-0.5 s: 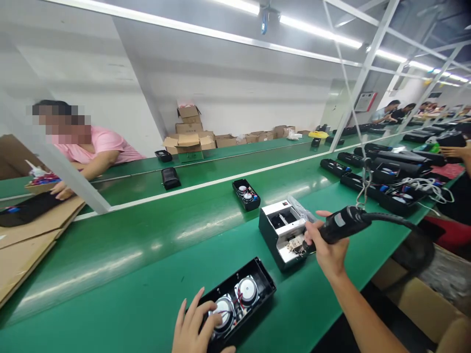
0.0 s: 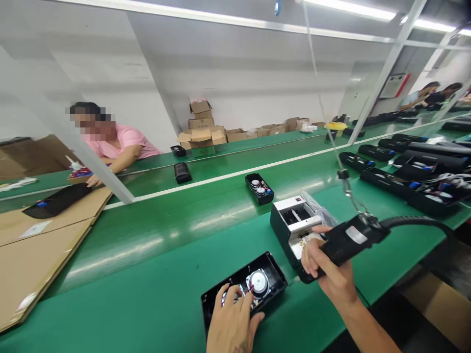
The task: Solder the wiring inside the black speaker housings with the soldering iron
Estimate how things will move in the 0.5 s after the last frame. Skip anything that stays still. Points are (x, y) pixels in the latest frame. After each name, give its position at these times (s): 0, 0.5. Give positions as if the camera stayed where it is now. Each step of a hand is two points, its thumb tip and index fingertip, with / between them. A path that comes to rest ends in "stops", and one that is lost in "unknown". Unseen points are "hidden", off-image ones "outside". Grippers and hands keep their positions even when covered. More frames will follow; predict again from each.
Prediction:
black corded electric screwdriver: (346, 242) (308, 258)
right hand: (311, 247)/(315, 232) (276, 266)/(279, 250)

